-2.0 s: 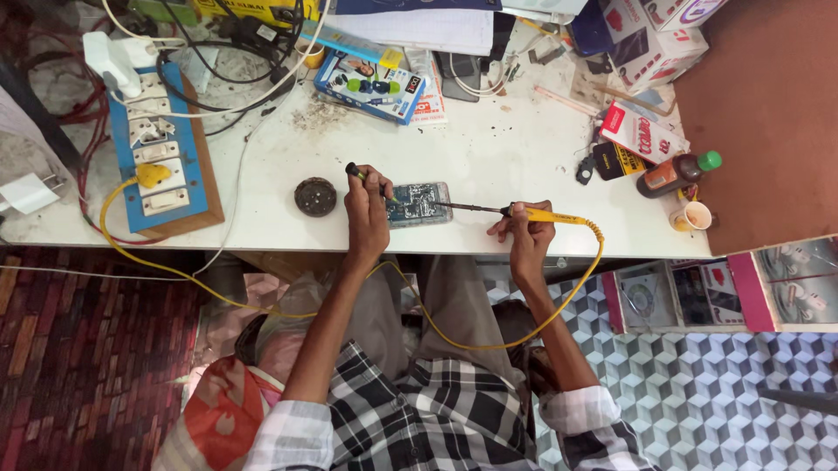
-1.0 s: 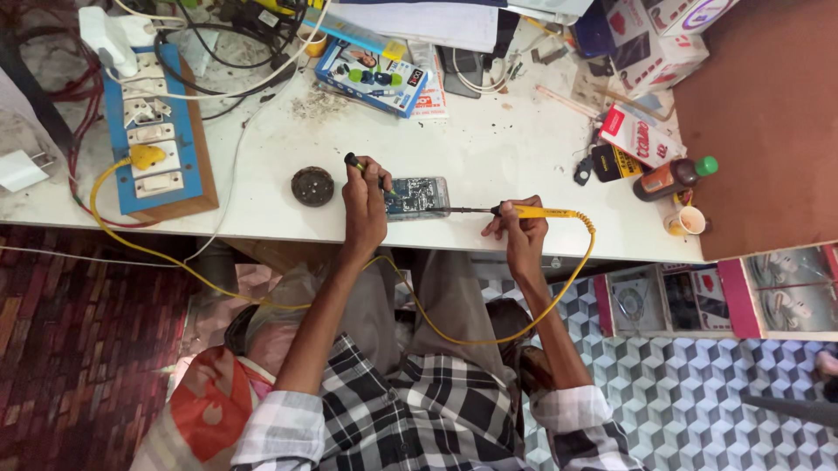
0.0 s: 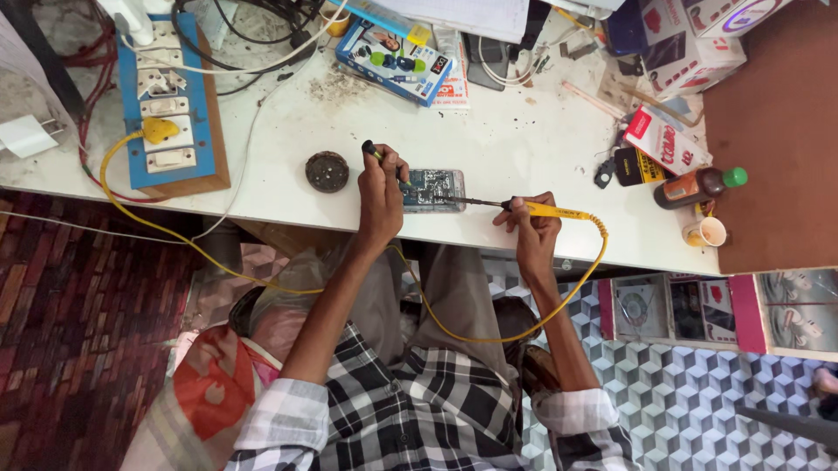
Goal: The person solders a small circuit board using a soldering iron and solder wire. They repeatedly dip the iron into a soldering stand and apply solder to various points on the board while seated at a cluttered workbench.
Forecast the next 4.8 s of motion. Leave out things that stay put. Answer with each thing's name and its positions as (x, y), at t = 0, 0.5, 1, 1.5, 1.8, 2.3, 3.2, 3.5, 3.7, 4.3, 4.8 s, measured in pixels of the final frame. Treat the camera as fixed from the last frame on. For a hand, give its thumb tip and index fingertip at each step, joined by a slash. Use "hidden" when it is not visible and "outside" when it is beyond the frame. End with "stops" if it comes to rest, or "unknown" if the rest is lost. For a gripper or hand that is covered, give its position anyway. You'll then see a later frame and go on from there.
yellow soldering iron: (517, 207) (517, 206) (517, 205) (519, 202) (518, 206) (522, 205) (528, 201) (532, 198) (533, 193) (528, 206) (522, 208)
right hand: (517, 197)/(520, 205) (517, 196)/(521, 205) (518, 196)/(523, 205) (521, 197)/(524, 205) (521, 197)/(524, 205) (525, 194)/(527, 205) (522, 199)/(523, 202) (530, 193)/(532, 197) (542, 185)/(532, 200) (533, 197)/(528, 211) (526, 195)/(522, 208)

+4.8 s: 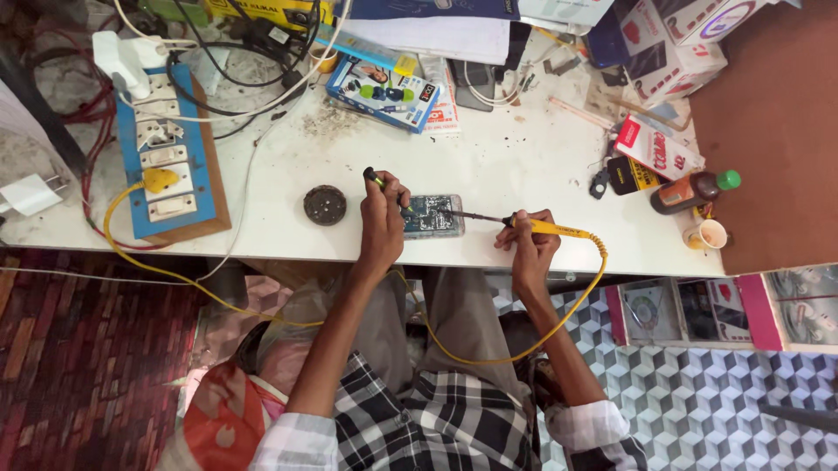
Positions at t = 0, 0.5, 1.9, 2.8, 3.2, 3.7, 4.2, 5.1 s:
yellow soldering iron: (520, 224) (520, 223) (508, 236) (510, 224) (513, 228) (515, 230) (512, 228) (508, 227)
right hand: (522, 211)/(520, 223) (520, 214)/(518, 225) (509, 223)/(506, 236) (510, 220)/(507, 232) (510, 220)/(508, 234) (511, 219)/(510, 232) (515, 218)/(513, 231) (510, 215)/(507, 225)

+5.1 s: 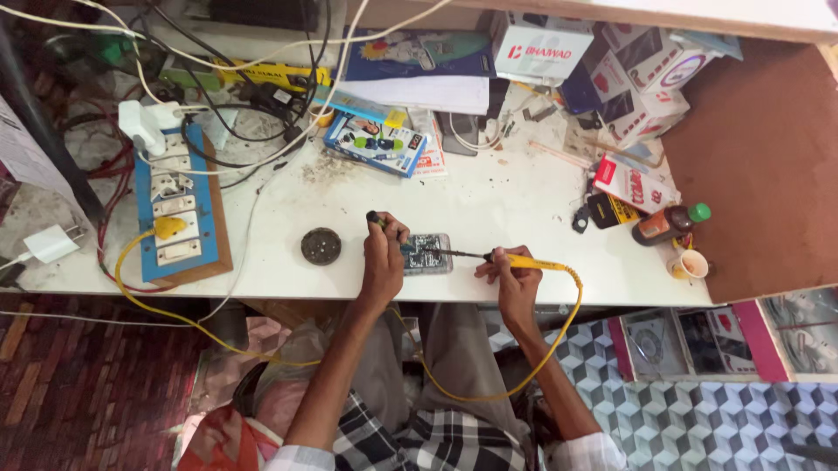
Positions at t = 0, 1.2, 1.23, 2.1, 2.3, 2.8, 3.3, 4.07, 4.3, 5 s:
yellow soldering iron: (499, 259) (504, 259) (503, 258) (502, 258) (500, 271) (496, 272) (490, 272) (539, 254) (521, 261) (523, 259)
right hand: (500, 248)/(498, 258) (504, 249)/(503, 259) (504, 249)/(503, 259) (501, 248)/(503, 259) (495, 262)/(496, 273) (492, 262)/(495, 272) (483, 265)/(487, 269) (534, 265)/(542, 244) (515, 263)/(529, 253) (518, 261)/(519, 252)

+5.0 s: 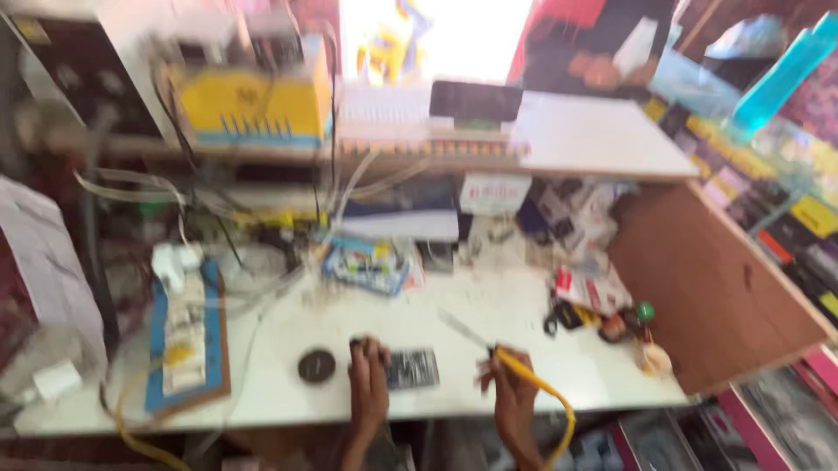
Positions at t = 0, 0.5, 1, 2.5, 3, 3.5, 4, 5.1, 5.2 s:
yellow soldering iron: (501, 356) (498, 350) (487, 356) (487, 356) (483, 359) (487, 359) (490, 359) stops
right hand: (497, 358)/(497, 350) (500, 349)/(491, 347) (488, 345)/(483, 355) (484, 344)/(481, 353) (482, 348)/(480, 354) (484, 348)/(485, 358) (490, 348)/(489, 360) stops

